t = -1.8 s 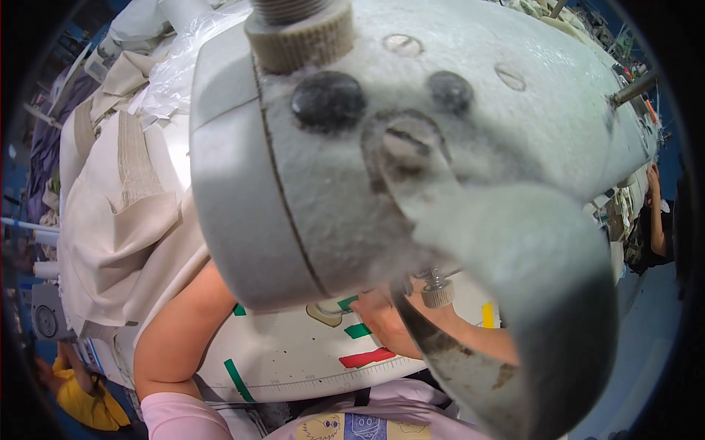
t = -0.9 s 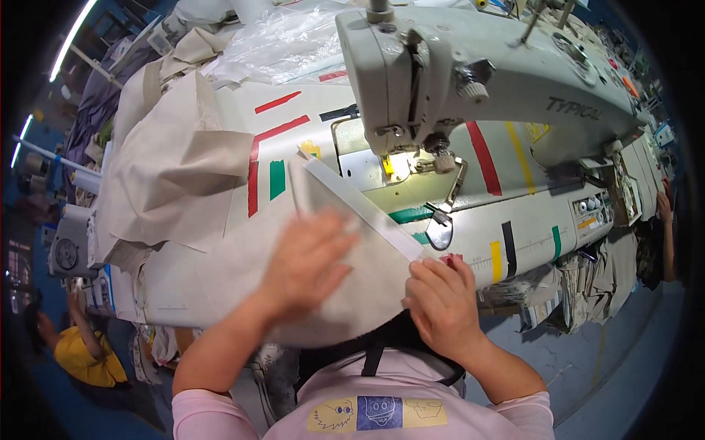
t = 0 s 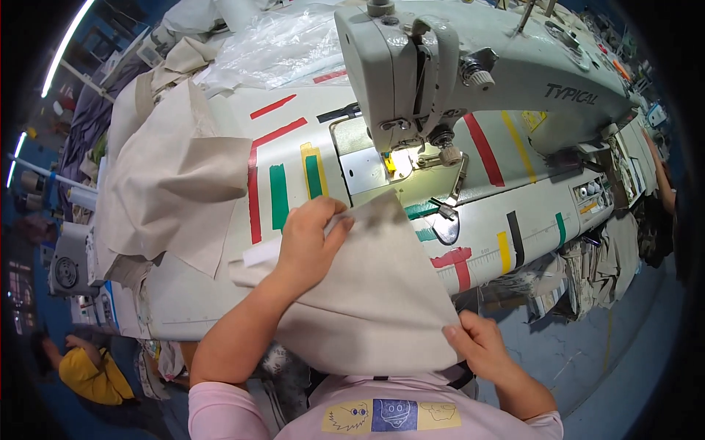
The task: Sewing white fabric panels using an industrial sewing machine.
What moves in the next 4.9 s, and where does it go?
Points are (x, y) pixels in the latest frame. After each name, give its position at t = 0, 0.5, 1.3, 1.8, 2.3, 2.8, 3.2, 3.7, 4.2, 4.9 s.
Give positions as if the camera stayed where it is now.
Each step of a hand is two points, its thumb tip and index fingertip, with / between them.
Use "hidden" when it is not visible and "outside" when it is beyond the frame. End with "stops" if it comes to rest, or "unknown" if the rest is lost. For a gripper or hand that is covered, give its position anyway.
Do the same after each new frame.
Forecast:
off-white fabric panel with white strip: (363, 291) (355, 274) (359, 272) (357, 275) (356, 284) (352, 286) (358, 281) (343, 287) (337, 288) (354, 281)
left hand: (347, 220)/(340, 212) (357, 212)/(357, 214) (380, 209)/(369, 222) (378, 204)/(372, 212) (378, 205)/(376, 206) (374, 206)/(377, 204) (371, 204)/(377, 203) (367, 202)/(365, 211) (369, 206)/(370, 212) (382, 192)/(379, 185)
right hand: (446, 335)/(445, 337) (389, 206)/(383, 196) (408, 217)/(395, 214) (395, 207)/(406, 206) (399, 206)/(404, 199) (397, 215)/(394, 205) (397, 204)/(408, 192) (388, 217)/(387, 207) (384, 226)/(378, 207) (420, 275)/(421, 266)

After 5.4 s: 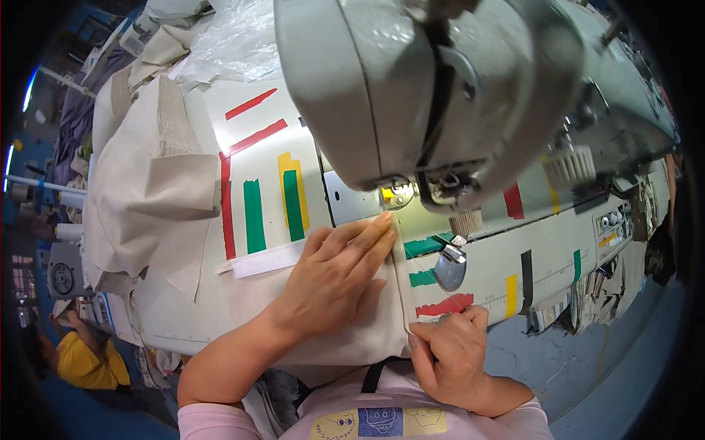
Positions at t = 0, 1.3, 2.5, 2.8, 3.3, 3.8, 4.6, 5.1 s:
off-white fabric panel with white strip: (325, 313) (321, 312) (329, 311) (330, 312) (331, 303) (337, 303) (338, 309) (337, 310)
left hand: (373, 280)/(390, 233) (373, 260)/(377, 227) (369, 255)/(372, 231) (367, 252)/(373, 231) (369, 248)/(375, 225) (372, 251)/(391, 209) (380, 273)/(398, 227) (381, 275)/(397, 228)
right hand: (418, 340)/(417, 329) (419, 312)/(417, 305) (421, 313)/(419, 301) (421, 312)/(418, 302) (428, 288)/(433, 272) (460, 188)/(456, 177) (456, 188)/(461, 179) (456, 186)/(455, 169)

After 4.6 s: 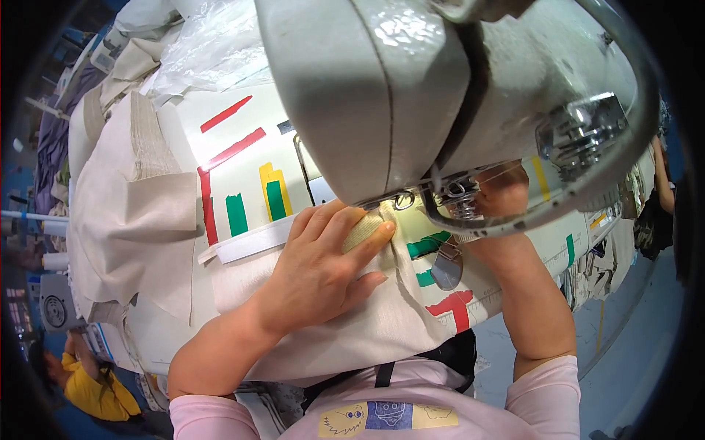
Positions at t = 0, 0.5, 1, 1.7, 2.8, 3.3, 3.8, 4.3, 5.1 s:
off-white fabric panel with white strip: (336, 319) (335, 320) (329, 316) (320, 320) (343, 328) (336, 326) (323, 311) (343, 334) (392, 300)
metal swing-arm seam guide: (449, 250) (449, 250) (449, 250) (449, 250) (435, 238) (445, 238) (462, 240) (437, 240) (415, 192)
left hand: (374, 278)/(388, 230) (375, 280)/(387, 231) (369, 272)/(384, 222) (362, 274)/(382, 247) (419, 238)/(430, 218) (414, 254)/(409, 247) (461, 362)/(479, 348) (389, 273)/(425, 256) (400, 236)/(396, 231)
right hand: (445, 185)/(449, 176) (444, 184)/(443, 167) (445, 194)/(453, 182) (420, 344)/(426, 319) (434, 376)/(431, 370) (428, 375)/(423, 369) (423, 380)/(416, 374) (441, 384)/(436, 373) (512, 280)/(500, 271)

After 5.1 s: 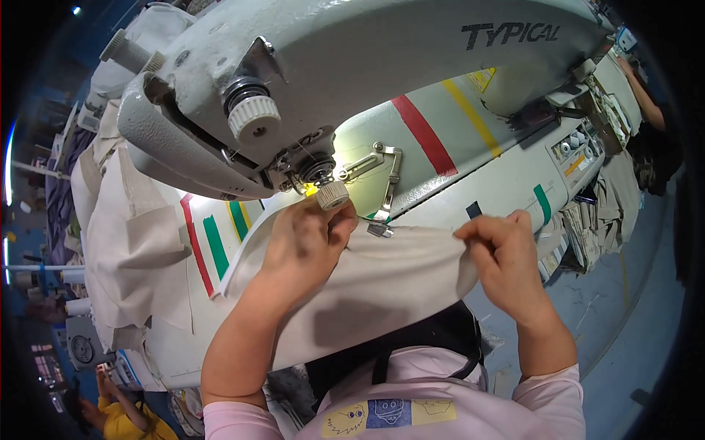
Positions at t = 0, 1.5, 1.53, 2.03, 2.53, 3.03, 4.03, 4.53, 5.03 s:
off-white fabric panel with white strip: (352, 286) (304, 301) (305, 299) (281, 280) (268, 257) (265, 244) (230, 185) stops
left hand: (351, 225)/(346, 222) (354, 333)/(343, 295) (354, 334)/(345, 294) (338, 300)/(327, 258) (347, 303)/(348, 273) (341, 299)/(354, 271) (307, 251)/(316, 228) (306, 251)/(311, 222) (314, 256)/(327, 235)
right hand: (479, 248)/(463, 241) (444, 368)/(448, 371) (445, 374)/(449, 376) (436, 368)/(440, 367) (423, 352)/(423, 349) (409, 350)/(396, 347) (356, 243)/(338, 237) (378, 215)/(375, 203) (356, 225)/(349, 219)

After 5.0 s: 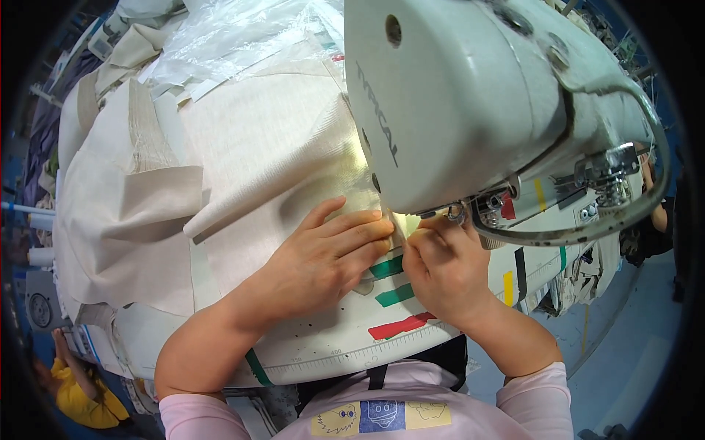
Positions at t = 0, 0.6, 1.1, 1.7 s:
off-white fabric panel with white strip: (275, 159) (272, 158) (253, 146) (261, 142)
left hand: (360, 264)/(380, 245) (360, 278)/(386, 246) (350, 232)/(375, 218) (346, 233)/(364, 210)
right hand: (415, 242)/(416, 237) (408, 266)/(404, 246) (398, 254)/(392, 240) (430, 222)/(420, 203)

